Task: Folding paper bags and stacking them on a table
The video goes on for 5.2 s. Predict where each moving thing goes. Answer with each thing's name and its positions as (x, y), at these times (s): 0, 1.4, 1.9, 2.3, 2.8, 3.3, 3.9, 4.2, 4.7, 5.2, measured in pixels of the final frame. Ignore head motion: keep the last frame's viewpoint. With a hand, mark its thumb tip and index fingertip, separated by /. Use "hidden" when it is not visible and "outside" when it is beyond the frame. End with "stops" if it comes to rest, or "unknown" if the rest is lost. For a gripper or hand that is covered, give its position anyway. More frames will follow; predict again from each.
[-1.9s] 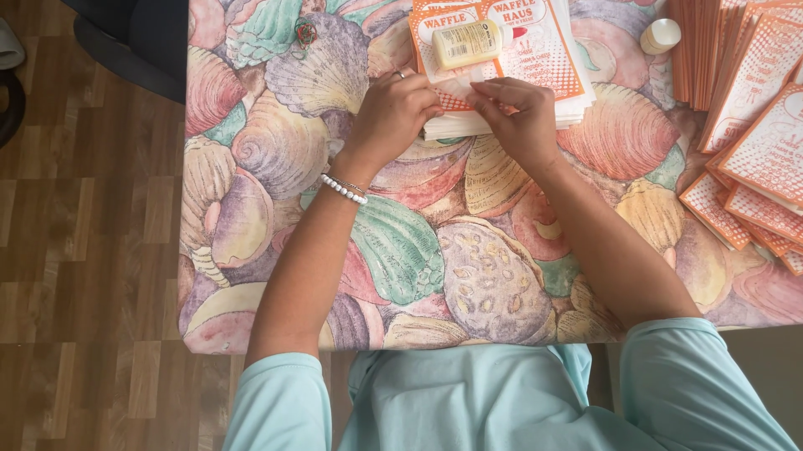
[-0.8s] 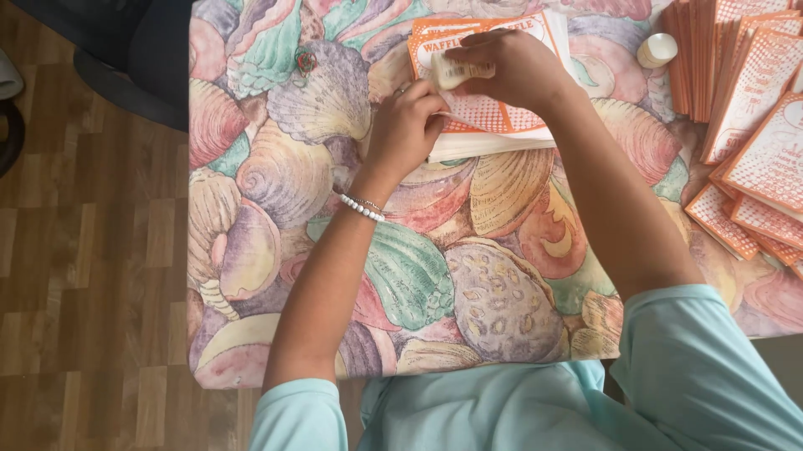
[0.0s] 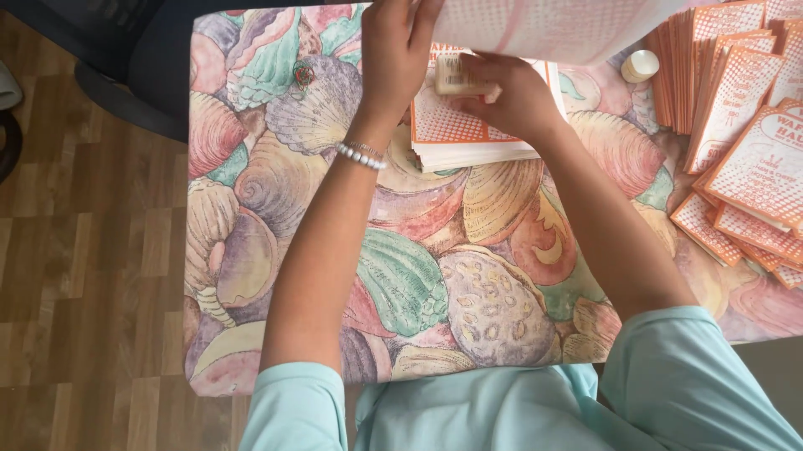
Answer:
bunch of orange and white Waffle Haus paper bag sheets: hidden (501, 161) (502, 161) (503, 156) (503, 156) (503, 157) (502, 149) (486, 149) (523, 235) (504, 251)
right hand: (458, 102)/(465, 63) (538, 169)/(573, 132) (544, 163)/(568, 144) (542, 161)/(566, 142) (542, 155)/(569, 141) (538, 165)/(559, 151) (539, 162)/(571, 135) (502, 160)/(546, 98) (510, 170)/(520, 172) (484, 195)/(483, 190)

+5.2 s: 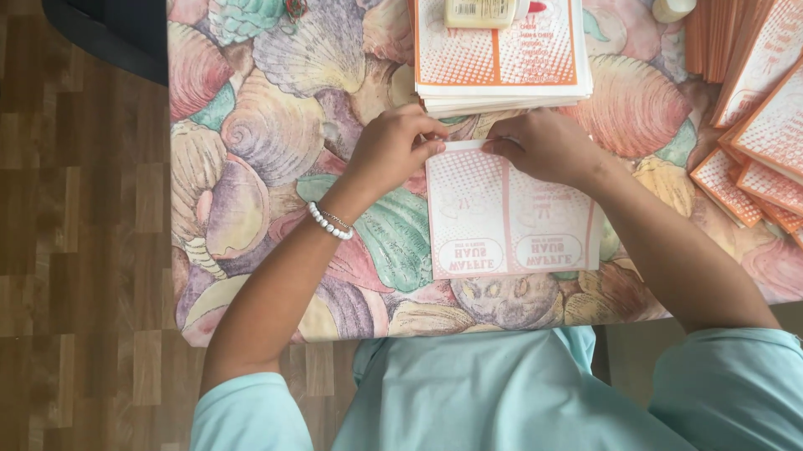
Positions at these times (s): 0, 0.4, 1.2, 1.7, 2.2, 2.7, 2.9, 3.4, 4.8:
left hand: (442, 147)/(446, 137) (441, 147)/(441, 145) (433, 144)/(436, 148) (443, 145)/(451, 148) (438, 156)/(439, 162) (446, 151)/(436, 160) (450, 151)/(435, 159) (430, 153)/(422, 161) (463, 175)/(485, 141)
right hand: (491, 147)/(489, 142) (491, 144)/(491, 143) (514, 140)/(492, 140) (503, 150)/(501, 150) (501, 156)/(486, 151) (504, 157)/(479, 151) (505, 156)/(479, 151) (510, 158)/(461, 147) (531, 154)/(503, 147)

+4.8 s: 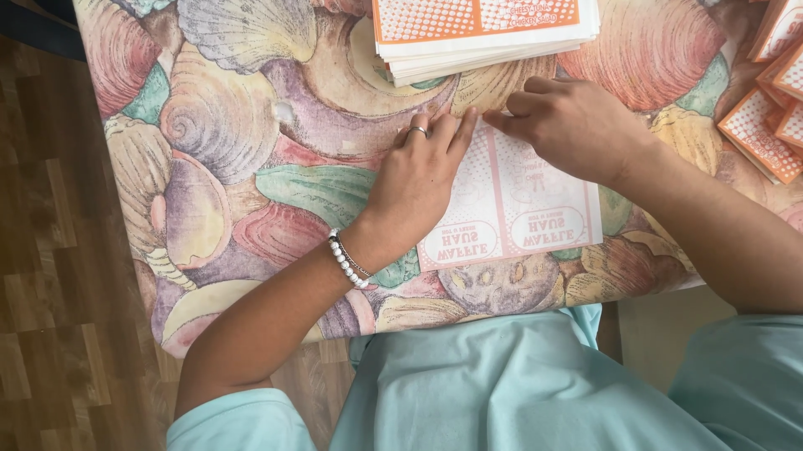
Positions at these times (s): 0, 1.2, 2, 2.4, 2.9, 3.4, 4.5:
left hand: (443, 155)/(466, 113) (452, 153)/(478, 116) (479, 147)/(498, 107) (478, 143)/(505, 111) (484, 148)/(505, 107) (484, 143)/(509, 113) (422, 161)/(446, 125)
right hand: (523, 122)/(490, 116) (560, 120)/(519, 114) (577, 115)/(548, 109) (576, 118)/(539, 109) (580, 122)/(541, 109) (576, 113)/(574, 114) (502, 130)/(499, 133)

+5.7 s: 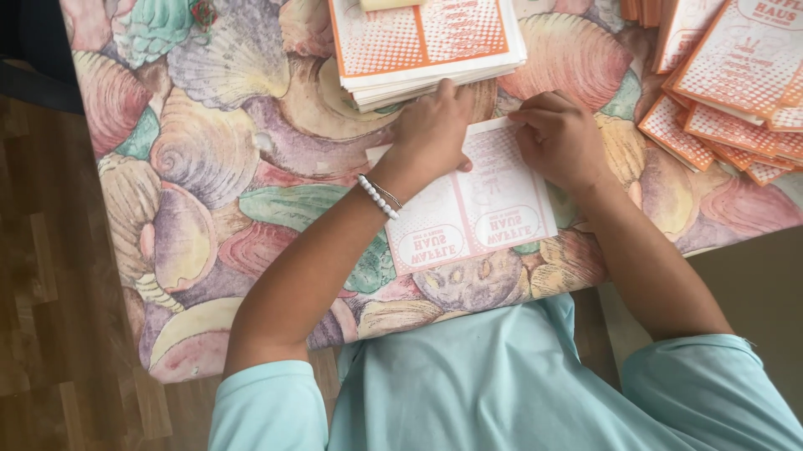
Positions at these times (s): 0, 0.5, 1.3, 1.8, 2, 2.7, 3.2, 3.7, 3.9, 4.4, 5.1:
bunch of orange and white Waffle Haus paper bag sheets: (462, 194) (526, 115) (444, 149) (472, 209) (440, 215) stops
left hand: (469, 172)/(459, 115) (453, 127)/(446, 122) (417, 141)/(417, 144) (394, 208)/(385, 172) (366, 173)/(361, 159) (383, 186)/(363, 149) (382, 185)/(365, 155) (387, 185)/(350, 142) (383, 185)/(364, 146) stops
right hand: (526, 121)/(509, 119) (602, 70)/(594, 55) (391, 132)/(396, 86) (386, 101)/(391, 103) (374, 133)/(375, 133) (370, 139)/(370, 135) (370, 145)/(373, 143) (369, 146)/(377, 147) (376, 153)/(396, 156) (384, 152)/(403, 157) (390, 156)/(384, 149)

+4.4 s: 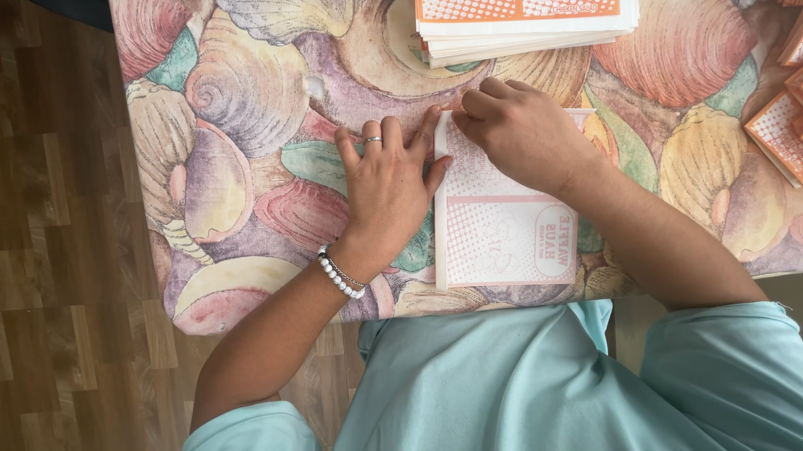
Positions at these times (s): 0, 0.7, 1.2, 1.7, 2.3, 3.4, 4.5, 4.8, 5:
left hand: (447, 159)/(435, 107) (449, 157)/(439, 108) (451, 158)/(447, 92) (453, 145)/(475, 104) (458, 152)/(474, 108) (460, 152)/(487, 103) (477, 144)/(490, 106) (473, 144)/(498, 107) (475, 146)/(498, 106)
right hand: (458, 118)/(478, 127) (464, 123)/(457, 115) (469, 126)/(455, 118) (580, 102)/(552, 111) (581, 114)/(542, 107) (564, 123)/(520, 112) (558, 116)/(561, 118) (598, 122)/(589, 133) (614, 110)/(600, 122)

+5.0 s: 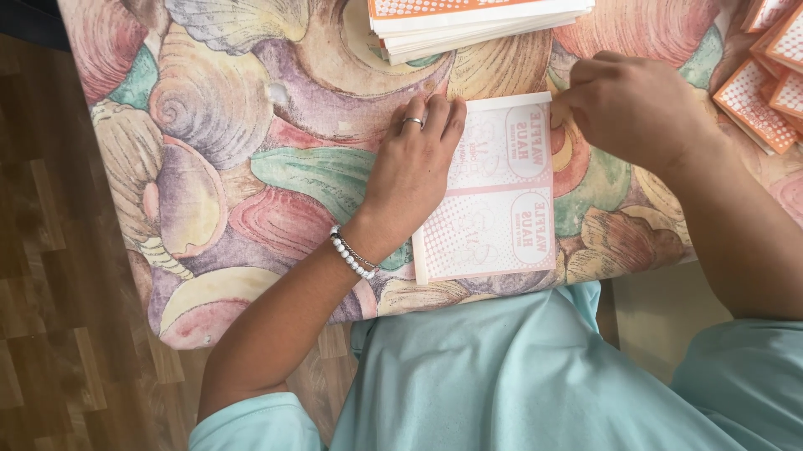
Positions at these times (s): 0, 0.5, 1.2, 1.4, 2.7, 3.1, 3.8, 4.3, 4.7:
bunch of orange and white Waffle Haus paper bag sheets: (482, 189) (480, 190) (477, 191) (479, 190) (533, 83) (524, 97) (492, 118) (542, 91) (564, 106)
left hand: (438, 142)/(457, 101) (421, 137)/(431, 109) (426, 143)/(431, 114) (444, 140)/(429, 101) (442, 94)/(449, 82) (433, 94)/(437, 93) (435, 79)/(424, 57) (581, 126)/outside (549, 82)/(546, 44)
right hand: (573, 96)/(561, 108) (518, 116)/(510, 118) (506, 119)/(506, 125) (546, 112)/(545, 114) (573, 87)/(585, 60) (566, 102)/(574, 76) (602, 140)/(590, 56) (534, 84)/(569, 22) (569, 75)/(611, 25)

